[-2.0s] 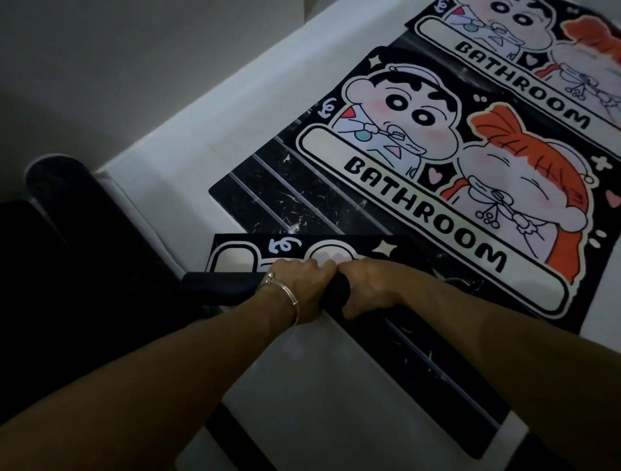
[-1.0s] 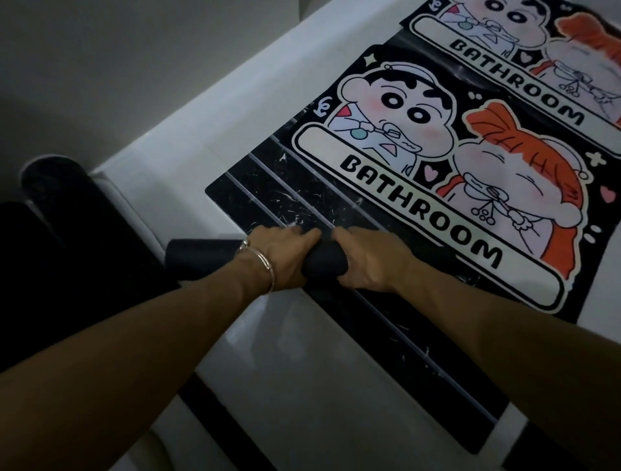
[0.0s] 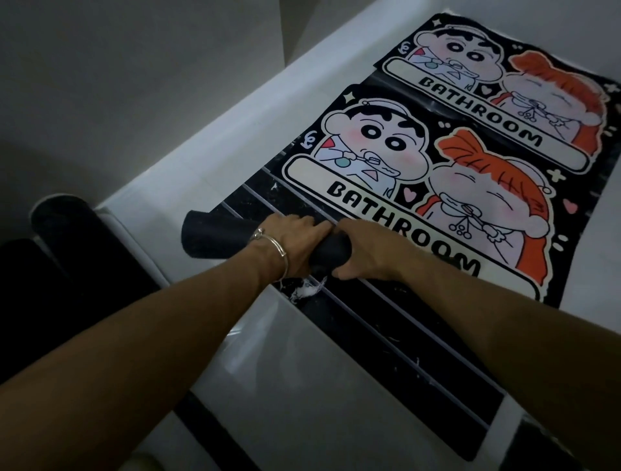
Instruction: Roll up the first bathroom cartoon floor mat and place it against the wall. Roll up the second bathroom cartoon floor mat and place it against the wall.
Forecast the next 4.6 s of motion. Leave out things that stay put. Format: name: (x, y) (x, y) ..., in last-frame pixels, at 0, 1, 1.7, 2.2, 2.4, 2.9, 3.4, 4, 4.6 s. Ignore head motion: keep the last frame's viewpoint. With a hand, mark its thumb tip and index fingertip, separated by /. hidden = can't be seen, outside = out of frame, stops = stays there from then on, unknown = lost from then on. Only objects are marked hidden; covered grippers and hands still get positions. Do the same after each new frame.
black cartoon bathroom mat: (325, 248) (323, 213) (265, 239) (221, 237) (199, 243) (166, 265) (160, 259) (164, 253) (164, 253)
left hand: (318, 264)/(328, 228) (313, 227)/(304, 174) (264, 201)/(236, 180) (208, 204)/(215, 201) (180, 222)/(181, 213) (171, 245)/(172, 230) (173, 259)/(171, 245) (335, 231)/(333, 206) (418, 266)/(408, 259)
right hand: (332, 273)/(333, 234) (322, 244)/(342, 222) (244, 261)/(265, 215) (215, 255)/(221, 232) (200, 260)/(200, 232) (167, 285)/(166, 261) (177, 281)/(179, 267) (338, 238)/(341, 233) (452, 277)/(445, 256)

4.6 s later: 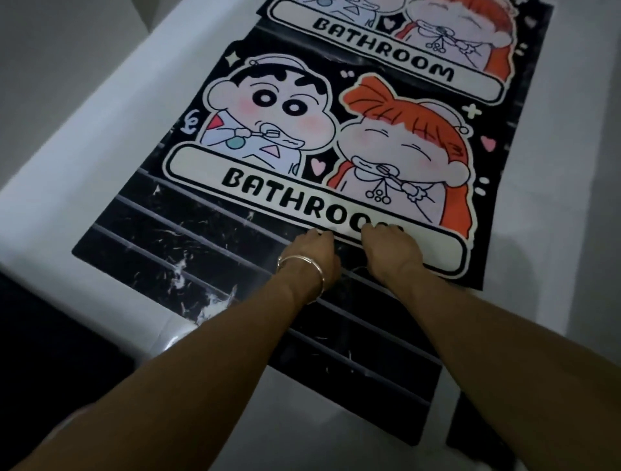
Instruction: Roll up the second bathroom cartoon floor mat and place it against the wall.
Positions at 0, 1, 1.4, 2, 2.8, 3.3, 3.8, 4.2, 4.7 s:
black cartoon bathroom mat: (335, 160) (238, 197) (233, 200) (234, 191) (237, 195) (243, 203) (247, 206) (252, 211) (254, 212)
left hand: (334, 251)/(325, 243) (222, 274)/(219, 254) (241, 327)/(244, 305) (245, 302)/(250, 265) (239, 292)/(241, 270) (245, 292)/(248, 265) (248, 294)/(248, 275) (246, 297)/(250, 278) (253, 292)/(258, 256)
right hand: (375, 252)/(366, 230) (251, 342)/(242, 291) (249, 334)/(255, 323) (286, 306)/(262, 288) (276, 312)/(268, 277) (275, 290)/(276, 283) (281, 292)/(280, 276) stops

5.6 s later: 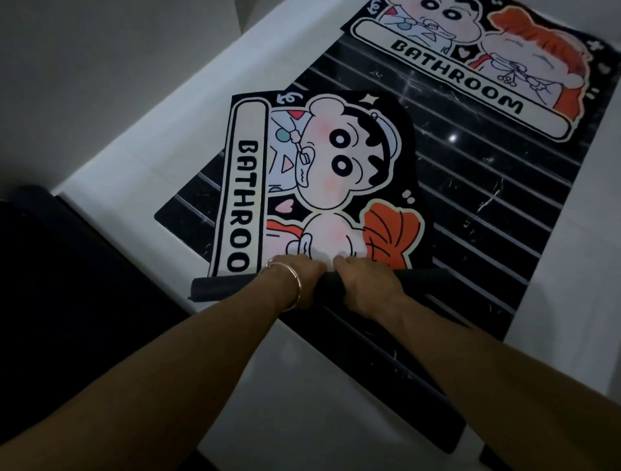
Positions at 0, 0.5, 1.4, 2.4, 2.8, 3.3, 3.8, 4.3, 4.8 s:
black cartoon bathroom mat: (318, 216) (324, 217) (325, 225) (328, 236) (323, 240) (330, 247) (330, 252) (332, 251) (336, 262)
left hand: (316, 291)/(319, 270) (318, 282)/(327, 251) (318, 284)/(322, 257) (322, 304)/(329, 276) (325, 304)/(332, 279) (325, 306)/(330, 272) (322, 307)/(326, 276) (326, 299)/(329, 262) (326, 308)/(331, 272)
right hand: (343, 287)/(338, 269) (339, 282)/(336, 267) (342, 280)/(340, 260) (344, 293)/(342, 270) (344, 295)/(336, 264) (341, 303)/(334, 283) (335, 300)/(333, 273) (334, 294)/(332, 259) (340, 312)/(338, 280)

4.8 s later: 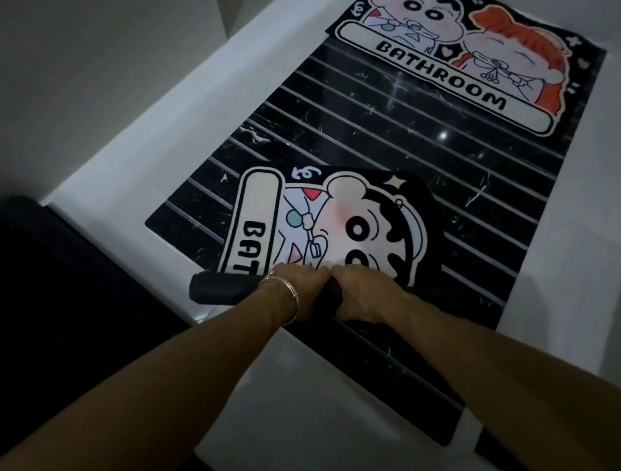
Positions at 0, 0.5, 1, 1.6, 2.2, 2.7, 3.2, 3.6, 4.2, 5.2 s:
black cartoon bathroom mat: (328, 262) (323, 269) (328, 274) (323, 283) (326, 285) (321, 285) (320, 284) (319, 277) (313, 265) (261, 249)
left hand: (320, 308)/(323, 273) (319, 327)/(324, 294) (322, 312)/(331, 267) (323, 314)/(320, 281) (323, 303)/(327, 262) (322, 304)/(320, 267) (318, 295)/(322, 252) (312, 277)/(320, 244) (304, 287)/(312, 247) (241, 248)/(245, 190)
right hand: (333, 311)/(330, 280) (335, 315)/(330, 283) (338, 317)/(333, 288) (329, 311)/(328, 275) (333, 312)/(331, 276) (326, 303)/(327, 268) (326, 309)/(325, 273) (324, 298)/(327, 262) (324, 283)/(324, 250) (249, 277)/(260, 260)

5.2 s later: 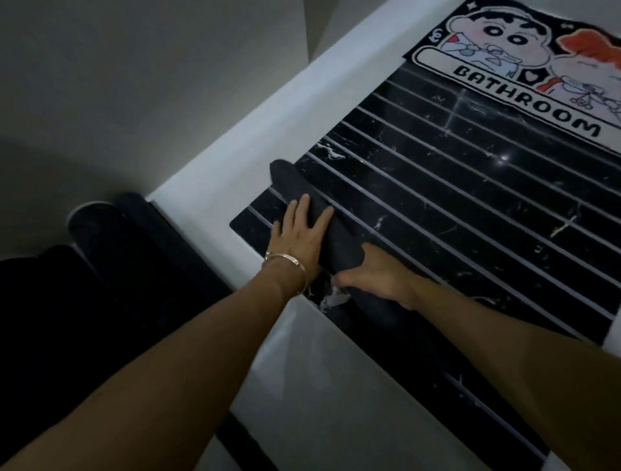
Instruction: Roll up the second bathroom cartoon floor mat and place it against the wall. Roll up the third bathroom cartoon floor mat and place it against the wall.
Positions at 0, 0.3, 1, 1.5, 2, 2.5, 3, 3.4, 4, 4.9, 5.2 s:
black cartoon bathroom mat: (344, 257) (299, 255) (205, 248) (208, 248) (219, 249) (219, 249) (219, 249) (219, 249) hidden hidden hidden
left hand: (318, 255)/(328, 201) (299, 226)/(269, 209) (211, 232)/(172, 224) (233, 247)/(228, 241) (232, 257)/(228, 234) (350, 148)/(342, 144) outside unknown
right hand: (329, 283)/(334, 269) (276, 281)/(285, 248) (228, 272)/(233, 246) (231, 274)/(231, 260) (240, 264)/(249, 252) (341, 178)/(345, 175) outside unknown

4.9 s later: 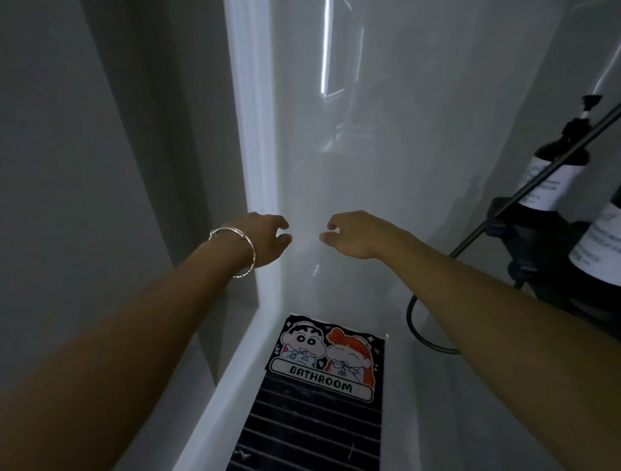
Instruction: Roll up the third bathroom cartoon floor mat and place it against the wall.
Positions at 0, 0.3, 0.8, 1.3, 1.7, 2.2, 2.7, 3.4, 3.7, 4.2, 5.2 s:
black cartoon bathroom mat: (326, 357) (326, 357) (326, 357) (326, 357) (326, 357) (327, 358) (302, 376) (285, 377) stops
left hand: (289, 231)/(284, 221) (303, 239)/(296, 229) (284, 245)/(279, 241) (298, 307)/(298, 305) (307, 366)/(305, 368) (300, 374)/(296, 380) (269, 380)/(265, 382) (288, 412)/(283, 416) (293, 405)/(291, 411) (292, 405)/(295, 395) (290, 410)/(290, 405)
right hand: (319, 233)/(328, 221) (322, 244)/(326, 237) (316, 247)/(321, 246) (318, 325)/(321, 327) (320, 372)/(323, 368) (318, 383)/(324, 382) (282, 390)/(280, 388) (303, 437)/(303, 422) (302, 427)/(306, 428) (294, 406)/(292, 399) (299, 410)/(299, 406)

